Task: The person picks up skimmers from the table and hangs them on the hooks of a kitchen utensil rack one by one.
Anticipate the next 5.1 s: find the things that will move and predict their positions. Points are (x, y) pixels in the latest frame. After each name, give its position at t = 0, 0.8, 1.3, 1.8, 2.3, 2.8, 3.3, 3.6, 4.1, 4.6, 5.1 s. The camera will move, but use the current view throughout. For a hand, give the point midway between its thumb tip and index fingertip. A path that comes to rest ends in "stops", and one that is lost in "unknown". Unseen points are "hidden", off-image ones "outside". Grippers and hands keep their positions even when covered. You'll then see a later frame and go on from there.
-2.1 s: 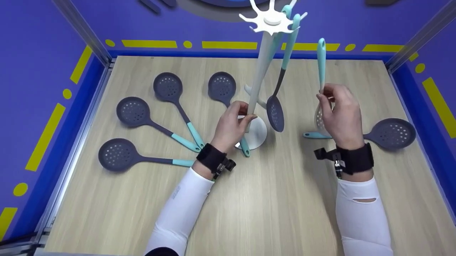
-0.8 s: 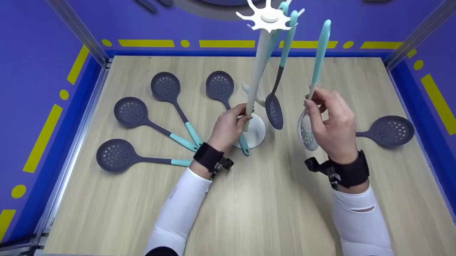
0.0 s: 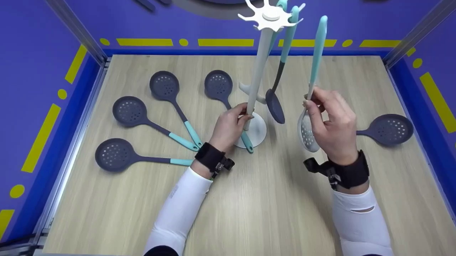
white utensil rack: (259, 68) (265, 71) (268, 72) stops
white skimmer with teal handle: (311, 86) (311, 86) (310, 86) (304, 88) (298, 89) (294, 89) (291, 88) (288, 87) stops
right hand: (310, 100) (312, 98) (311, 98) (304, 101) (297, 103) (291, 105) (287, 104) (284, 102) (282, 101) stops

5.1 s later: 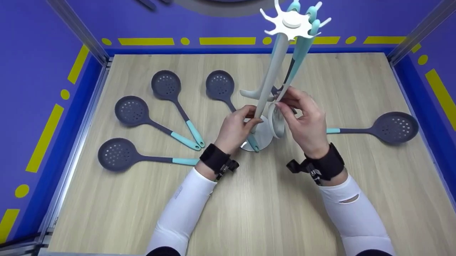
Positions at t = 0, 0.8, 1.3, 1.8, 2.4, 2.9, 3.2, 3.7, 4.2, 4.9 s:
white skimmer with teal handle: (288, 85) (288, 84) (288, 84) (287, 84) (287, 83) (283, 77) stops

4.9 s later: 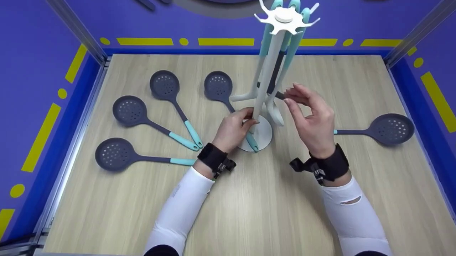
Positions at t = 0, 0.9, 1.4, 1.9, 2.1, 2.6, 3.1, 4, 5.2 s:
dark gray skimmer with teal handle: (359, 132) (359, 132) (359, 132) (359, 132) (359, 132) (358, 131) (357, 130) (341, 109) (324, 77)
right hand: (291, 97) (312, 87) (323, 100) (326, 125) (331, 131) (344, 133) (345, 131) (338, 104) (328, 83)

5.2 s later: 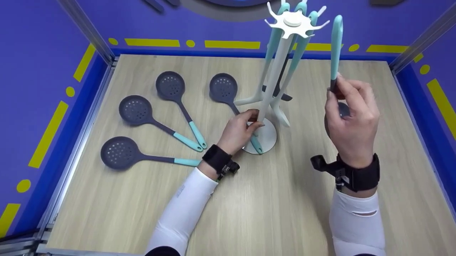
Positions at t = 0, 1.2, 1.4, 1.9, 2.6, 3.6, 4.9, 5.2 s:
dark gray skimmer with teal handle: (333, 82) (322, 85) (320, 85) (314, 87) (305, 88) (296, 88) stops
right hand: (335, 87) (323, 90) (321, 90) (316, 92) (306, 94) (297, 96) stops

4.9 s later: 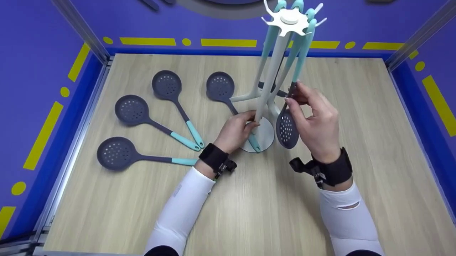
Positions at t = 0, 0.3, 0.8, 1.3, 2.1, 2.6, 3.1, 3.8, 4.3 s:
dark gray skimmer with teal handle: (293, 86) (293, 86) (295, 84) (296, 81) stops
left hand: (262, 123) (263, 122) (264, 122) (264, 121) (264, 121) (263, 122) (241, 116) (243, 116) (240, 121)
right hand: (294, 94) (295, 94) (296, 93) (296, 93) (297, 91) (300, 91) (302, 90) (306, 89) (307, 89)

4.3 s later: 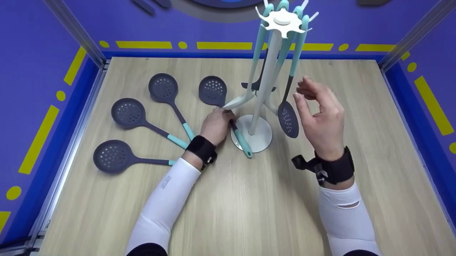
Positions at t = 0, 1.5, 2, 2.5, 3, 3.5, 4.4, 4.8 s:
dark gray skimmer with teal handle: (230, 119) (202, 112) (207, 109) (222, 112) (247, 113) (252, 112) (257, 109) (270, 103)
left hand: (237, 123) (211, 111) (213, 112) (228, 116) (251, 118) (256, 115) (252, 106) (253, 102)
right hand: (301, 90) (301, 90) (299, 93) (276, 111) (256, 127) (255, 130) (260, 128) (270, 123)

